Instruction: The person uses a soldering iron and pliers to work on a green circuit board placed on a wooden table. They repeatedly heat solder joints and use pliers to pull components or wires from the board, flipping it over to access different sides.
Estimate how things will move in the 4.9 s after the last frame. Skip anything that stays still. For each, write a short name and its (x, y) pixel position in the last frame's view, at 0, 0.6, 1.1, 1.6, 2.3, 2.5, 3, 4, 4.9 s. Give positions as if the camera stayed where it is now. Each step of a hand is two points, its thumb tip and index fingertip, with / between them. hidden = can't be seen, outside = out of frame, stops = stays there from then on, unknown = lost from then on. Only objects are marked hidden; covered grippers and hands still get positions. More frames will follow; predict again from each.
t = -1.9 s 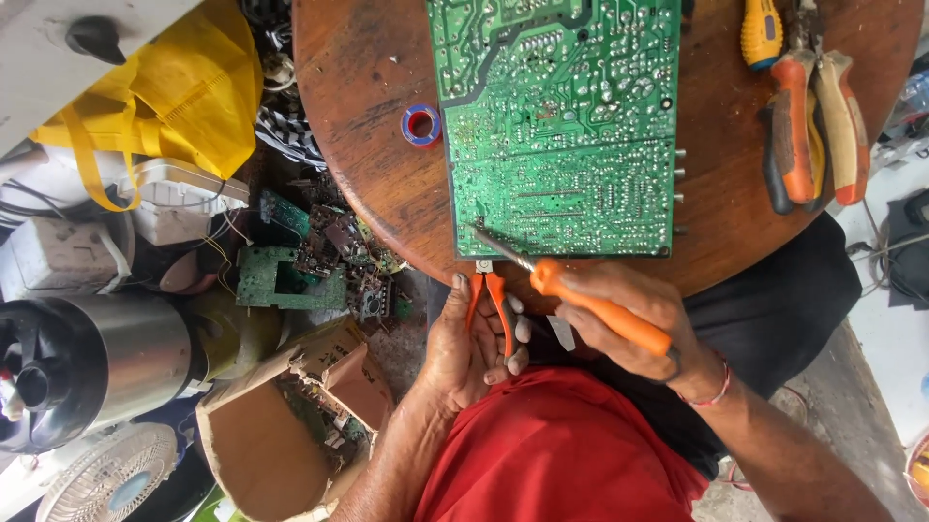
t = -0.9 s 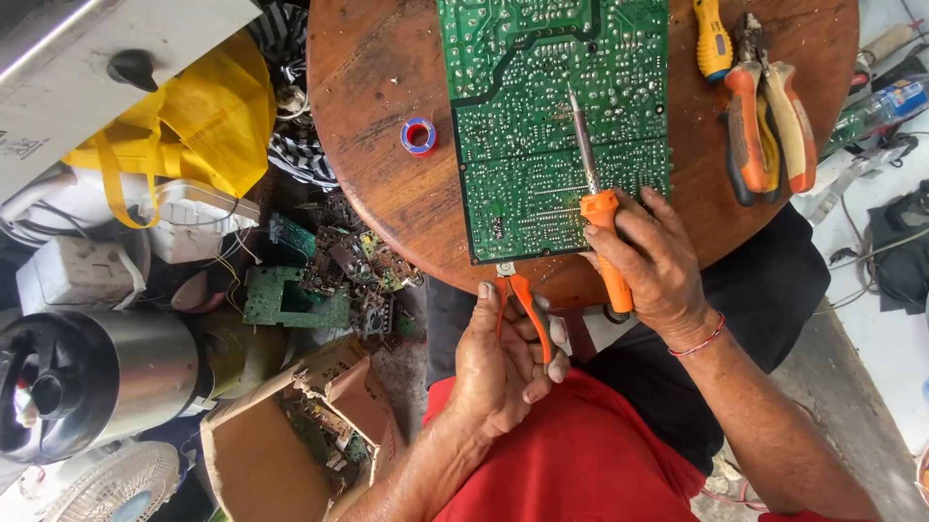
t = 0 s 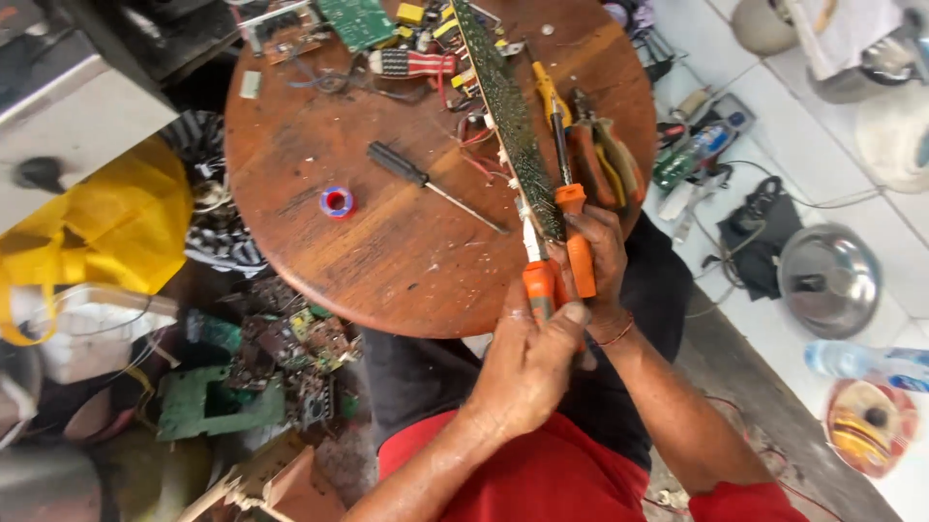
large green circuit board: (505, 109) (561, 104) (557, 109) (556, 113) (475, 146) (456, 149) (434, 179) (429, 187) (428, 188)
orange soldering iron: (570, 203) (611, 186) (606, 189) (605, 195) (521, 204) (508, 225) (516, 356) (500, 368) (504, 367)
orange needle-nose pliers: (539, 278) (594, 254) (582, 250) (579, 256) (442, 303) (423, 317) (424, 335) (433, 345) (431, 344)
left hand: (575, 306)/(565, 303) (630, 294)/(611, 289) (618, 286)/(623, 275) (597, 279)/(618, 279) (468, 322)/(468, 329) (443, 334)/(452, 330) (447, 346)/(453, 353) (458, 352)/(463, 364) (456, 358)/(460, 376)
right hand: (554, 244)/(570, 219) (568, 221)/(578, 203) (561, 218)/(586, 185) (590, 240)/(604, 195) (494, 261)/(513, 215) (488, 278)/(501, 239) (525, 408)/(527, 367) (511, 404)/(509, 370) (517, 405)/(515, 373)

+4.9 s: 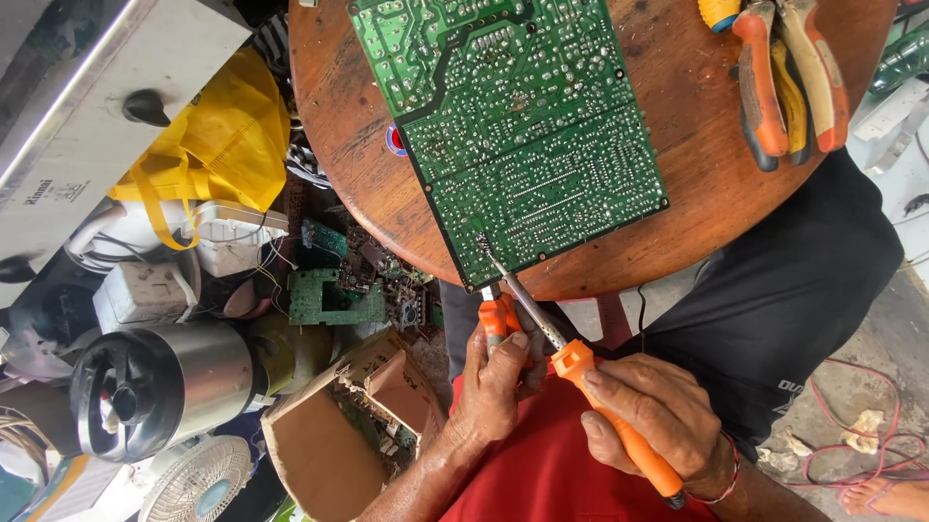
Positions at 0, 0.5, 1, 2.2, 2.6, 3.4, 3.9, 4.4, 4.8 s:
large green circuit board: (507, 123) (509, 121) (509, 114) stops
orange soldering iron: (576, 365) (573, 359) (573, 348) (581, 332) (585, 339) (579, 328) (580, 333) (568, 332) (559, 327)
left hand: (523, 336)/(526, 356) (524, 332)/(528, 356) (527, 327)/(526, 357) (528, 319)/(530, 344) (524, 315)/(519, 334) (522, 317)/(520, 330) (518, 311)/(516, 321) (514, 306)/(526, 284) (515, 306)/(528, 279)
right hand: (585, 413)/(588, 377) (576, 403)/(583, 369) (580, 387)/(586, 351) (607, 342)/(593, 340) (597, 383)/(605, 348) (587, 376)/(593, 339) (589, 375)/(595, 343) (576, 371)/(583, 341) (562, 364)/(568, 336)

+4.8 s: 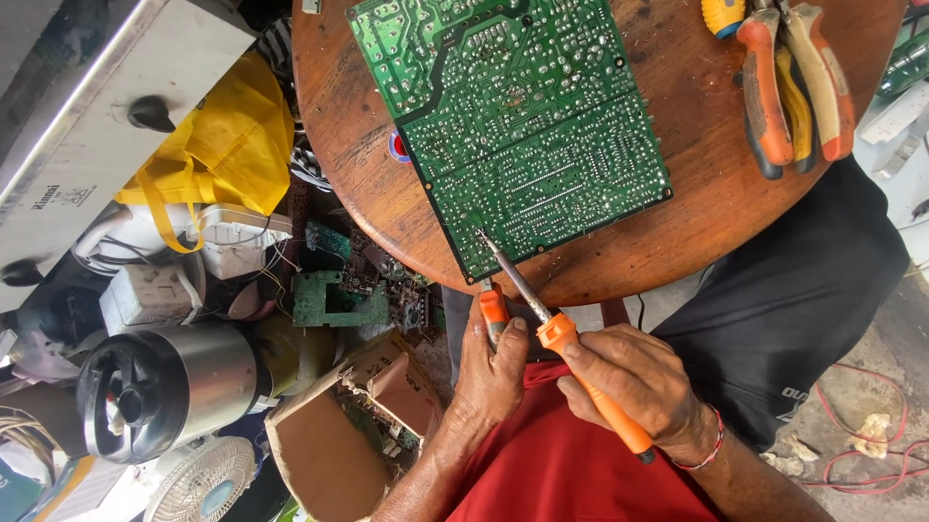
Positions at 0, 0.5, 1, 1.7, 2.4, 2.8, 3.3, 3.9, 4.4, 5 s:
large green circuit board: (508, 117) (508, 117) (510, 121) (512, 126) (521, 118) (527, 100) (598, 10) outside outside outside
orange soldering iron: (560, 336) (564, 323) (567, 334) (587, 338) (592, 204) (620, 182) (718, 115) (739, 105) stops
orange needle-nose pliers: (493, 307) (496, 308) (493, 308) (497, 309) (493, 312) (509, 317) (613, 273) (655, 251) (646, 251) (636, 256)
left hand: (517, 315)/(529, 287) (519, 317)/(524, 309) (517, 318)/(521, 299) (520, 323)/(502, 327) (523, 329)/(513, 325) (495, 343)/(538, 343) (627, 307)/(677, 312) (708, 274)/(706, 247) (685, 285)/(671, 269) (665, 291)/(650, 271)
right hand: (564, 373)/(569, 346) (576, 363)/(581, 328) (571, 371)/(576, 346) (590, 377)/(598, 352) (569, 246)/(570, 230) (593, 224)/(611, 206) (678, 173)/(726, 140) (719, 171)/(753, 126) (720, 167)/(765, 120) (712, 166)/(758, 119)

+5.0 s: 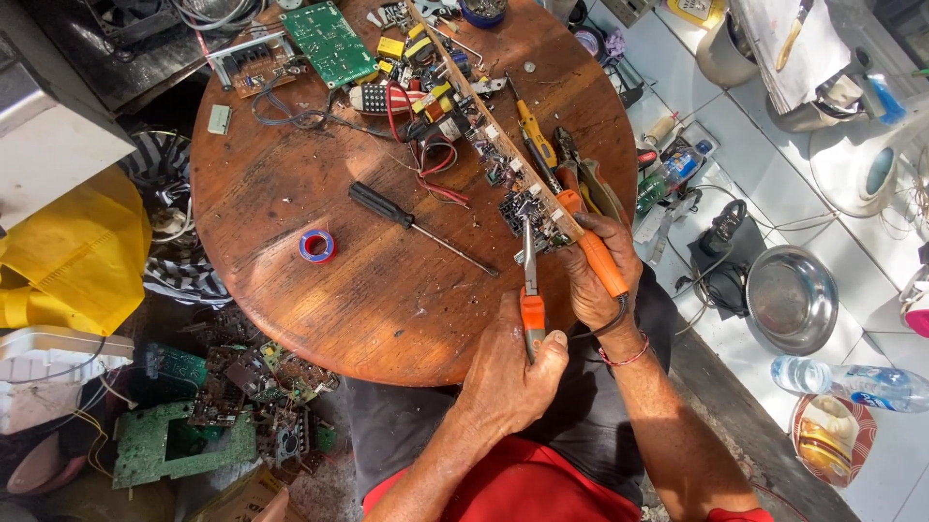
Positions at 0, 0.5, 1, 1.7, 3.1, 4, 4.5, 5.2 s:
large green circuit board: (493, 133) (497, 128) (503, 121) (512, 122) (436, 190) (428, 209) (426, 213) (431, 222)
orange soldering iron: (572, 207) (572, 206) (577, 203) (584, 211) (534, 238) (515, 260) (514, 266) (548, 397)
orange needle-nose pliers: (531, 309) (516, 308) (447, 283) (440, 280) stops
left hand: (553, 336)/(539, 325) (532, 337)/(519, 314) (457, 310)/(422, 280) (550, 209)/(539, 193) (462, 286)/(455, 288) (418, 329)/(395, 298) (442, 341)/(397, 302) (462, 349)/(412, 310)
right hand: (563, 247)/(581, 217) (563, 246)/(580, 217) (568, 239)/(587, 217) (562, 232)/(587, 207) (521, 282)/(534, 253) (506, 303)/(514, 277) (502, 309)/(516, 285) (557, 434)/(564, 412)

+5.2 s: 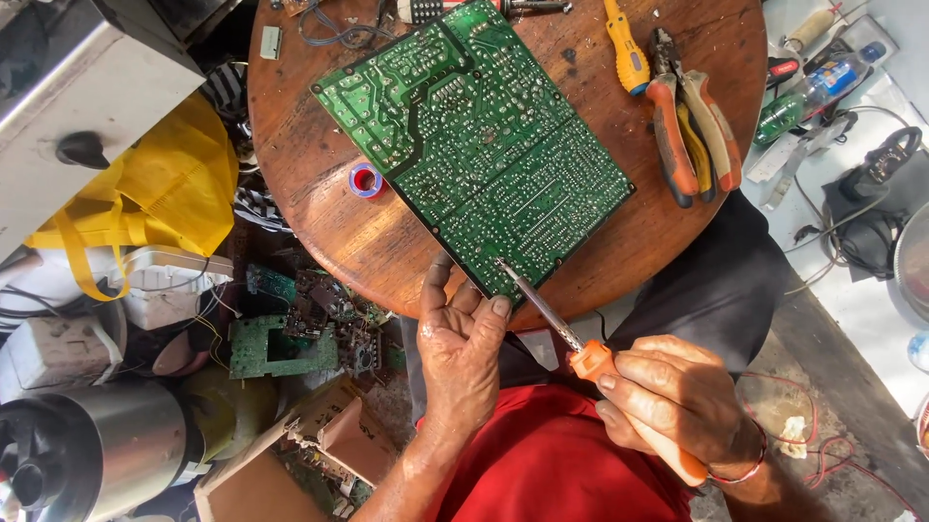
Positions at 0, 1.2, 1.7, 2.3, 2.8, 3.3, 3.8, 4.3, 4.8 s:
large green circuit board: (476, 157) (472, 158) (469, 164) (489, 116) (482, 116) (513, 97) (531, 86) (526, 86) (519, 84)
orange soldering iron: (595, 364) (617, 345) (542, 241) (608, 171) (594, 179) (620, 148) (637, 129) (631, 132) (626, 135)
orange needle-nose pliers: (475, 226) (475, 226) (475, 226) (475, 226) (482, 224) (498, 227) (476, 242) (419, 274) (403, 259)
left hand: (501, 302)/(454, 254) (492, 304)/(452, 263) (476, 305)/(455, 258) (545, 243)/(515, 204) (519, 245)/(507, 253) (501, 283)/(452, 239) (468, 266)/(467, 283) (372, 308)/(419, 315) (379, 307)/(369, 325)
right hand: (602, 403)/(611, 384) (623, 386)/(632, 364) (531, 287)/(529, 268) (580, 232)/(602, 196) (567, 239)/(590, 201) (597, 205)/(623, 168) (606, 188)/(645, 158) (602, 194)/(637, 157) (600, 195)/(632, 158)

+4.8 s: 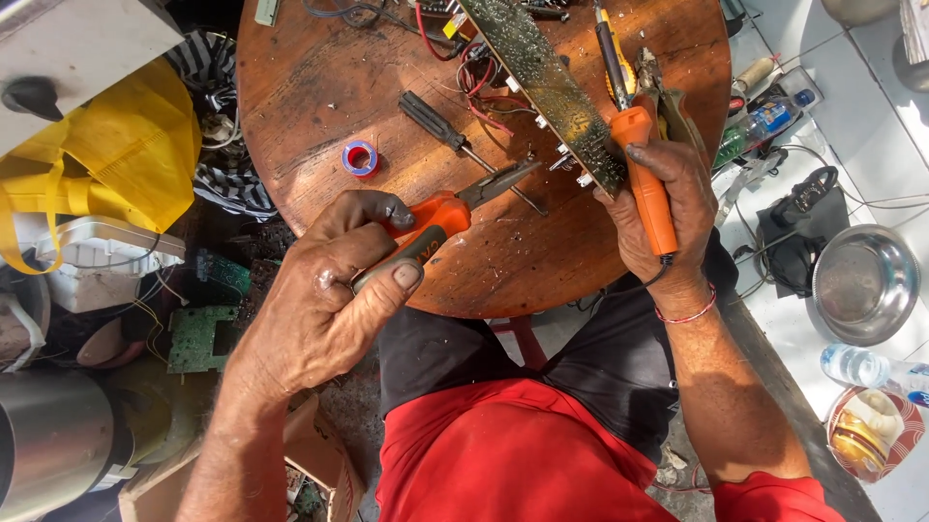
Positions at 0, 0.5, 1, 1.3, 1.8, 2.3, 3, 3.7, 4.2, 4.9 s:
large green circuit board: (537, 73) (541, 83) (533, 87) (535, 88) (523, 96) (524, 99) (520, 98) (477, 144) stops
orange soldering iron: (631, 130) (632, 131) (623, 140) (621, 137) (611, 147) (610, 146) (605, 149) (540, 220) (563, 341) (554, 338)
orange needle-nose pliers: (438, 218) (460, 287) (497, 411) (504, 461) (396, 290) (431, 221) (467, 214) (428, 287) stops
left hand: (409, 265)/(388, 288) (406, 320)/(432, 343) (460, 448)/(491, 428) (465, 474)/(466, 471) (403, 333)/(397, 325) (425, 258)/(400, 252) (458, 237)/(436, 262) (448, 303)/(413, 277) (447, 308)/(414, 286) (449, 306)/(415, 287)
right hand: (603, 185)/(635, 152) (605, 182)/(636, 152) (608, 194)/(625, 165) (605, 194)/(623, 162) (597, 204)/(613, 168) (599, 199)/(611, 170) (589, 204)/(605, 173) (531, 270)/(530, 243) (570, 384)/(579, 353) (556, 373)/(568, 349)

